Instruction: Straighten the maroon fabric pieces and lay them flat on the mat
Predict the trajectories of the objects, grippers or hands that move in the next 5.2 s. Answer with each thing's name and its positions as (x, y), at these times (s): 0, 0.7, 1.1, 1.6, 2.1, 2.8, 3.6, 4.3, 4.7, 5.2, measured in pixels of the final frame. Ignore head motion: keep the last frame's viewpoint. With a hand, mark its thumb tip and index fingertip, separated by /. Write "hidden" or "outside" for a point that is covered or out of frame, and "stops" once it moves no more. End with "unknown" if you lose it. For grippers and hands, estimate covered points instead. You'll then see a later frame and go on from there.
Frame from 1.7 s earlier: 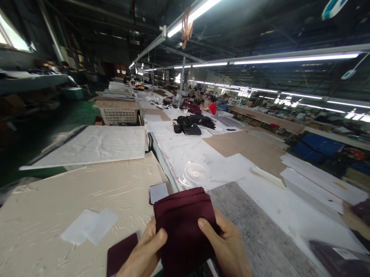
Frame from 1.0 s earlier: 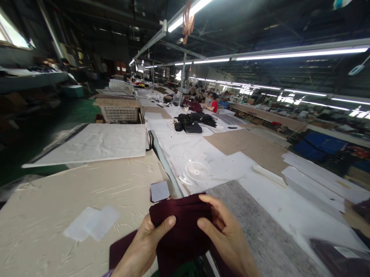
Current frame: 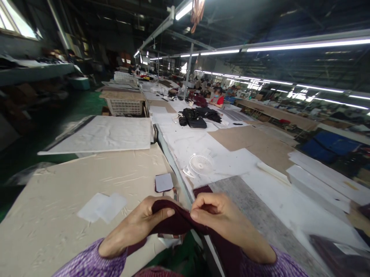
stack of maroon fabric pieces: (176, 219) (176, 229) (174, 234) (175, 210) (179, 210) (183, 210) (175, 219) (173, 223) (172, 233) (169, 236)
left hand: (178, 209)/(188, 208) (176, 215)/(182, 219) (177, 220)/(183, 220) (171, 189)/(174, 184) (178, 194)/(180, 193) (180, 201)/(182, 188) (173, 201)/(183, 200) (175, 204)/(183, 196) (175, 211)/(183, 201) (173, 212)/(183, 206)
right hand: (191, 213)/(195, 223) (191, 212)/(192, 218) (197, 215)/(188, 228) (184, 218)/(182, 193) (194, 204)/(191, 200) (196, 200)/(190, 194) (196, 199)/(197, 208) (199, 205)/(202, 207) (197, 201)/(200, 217) (191, 216)/(185, 212)

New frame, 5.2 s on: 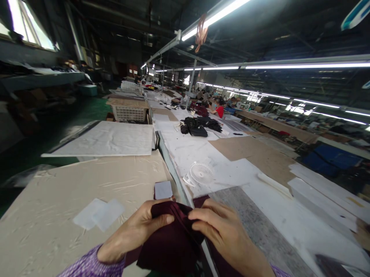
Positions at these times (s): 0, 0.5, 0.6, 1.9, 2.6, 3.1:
stack of maroon fabric pieces: (172, 240) (172, 226) (172, 220) (190, 219) (189, 223) (189, 225)
left hand: (177, 217)/(185, 212) (173, 205)/(178, 198) (171, 202)/(172, 195) (185, 201)/(187, 196) (171, 192)/(182, 192) (175, 197)/(181, 193)
right hand: (194, 221)/(188, 218) (203, 221)/(190, 231) (198, 236)/(185, 229) (203, 207)/(200, 202) (204, 212)/(202, 203) (203, 217)/(199, 214)

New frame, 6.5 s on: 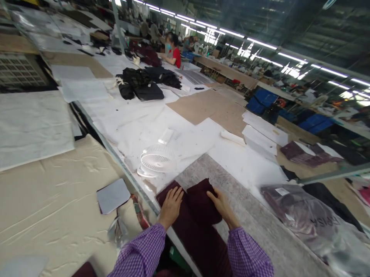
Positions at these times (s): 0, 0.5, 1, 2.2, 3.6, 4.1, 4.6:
stack of maroon fabric pieces: (202, 202) (190, 184) (192, 185) stops
left hand: (180, 200)/(185, 192) (179, 198)/(183, 189) (181, 196)/(183, 189) (180, 190)/(184, 181) (181, 189)/(185, 181) stops
right hand: (208, 191)/(205, 190) (192, 174)/(193, 176) (194, 176)/(195, 177) (195, 175)/(196, 175) (193, 174)/(195, 173) (196, 176)/(198, 177) (196, 176)/(198, 177)

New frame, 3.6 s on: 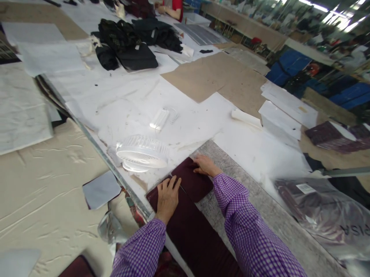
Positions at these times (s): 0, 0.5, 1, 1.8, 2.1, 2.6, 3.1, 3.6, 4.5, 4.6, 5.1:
right hand: (193, 169)/(195, 166) (195, 170)/(199, 172) (196, 170)/(199, 171) (195, 171)/(196, 169) (196, 173)/(192, 162) (196, 173)/(198, 168) (198, 175)/(203, 177) (199, 175)/(202, 176) (200, 173)/(198, 164) stops

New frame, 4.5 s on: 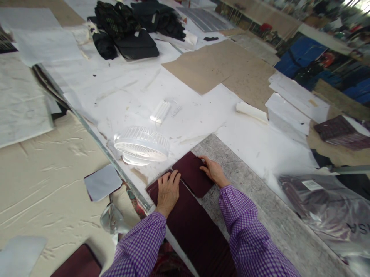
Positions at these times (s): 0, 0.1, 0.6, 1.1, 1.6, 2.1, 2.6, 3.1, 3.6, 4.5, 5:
right hand: (202, 167)/(199, 158) (201, 167)/(199, 158) (200, 167)/(198, 159) (199, 163)/(202, 164) (201, 163)/(202, 160) (199, 162)/(199, 162) (199, 162)/(200, 160) (204, 176)/(204, 176) (212, 169)/(198, 168) (189, 186)/(190, 179) (192, 182)/(190, 184)

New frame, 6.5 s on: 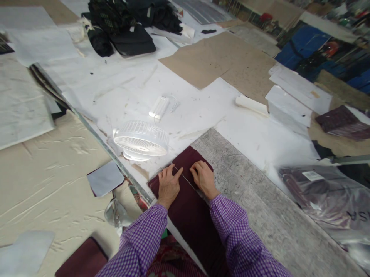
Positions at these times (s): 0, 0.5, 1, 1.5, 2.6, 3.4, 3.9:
left hand: (176, 177)/(183, 168) (176, 177)/(183, 168) (175, 177)/(182, 168) (176, 177)/(182, 167) (177, 177)/(183, 168) (172, 176)/(169, 168) (129, 200)/(130, 195)
right hand: (192, 168)/(192, 169) (196, 158)/(195, 151) (197, 160)/(199, 157) (198, 161)/(203, 163) (183, 162)/(190, 150) (180, 175)/(185, 161) (157, 208)/(168, 186)

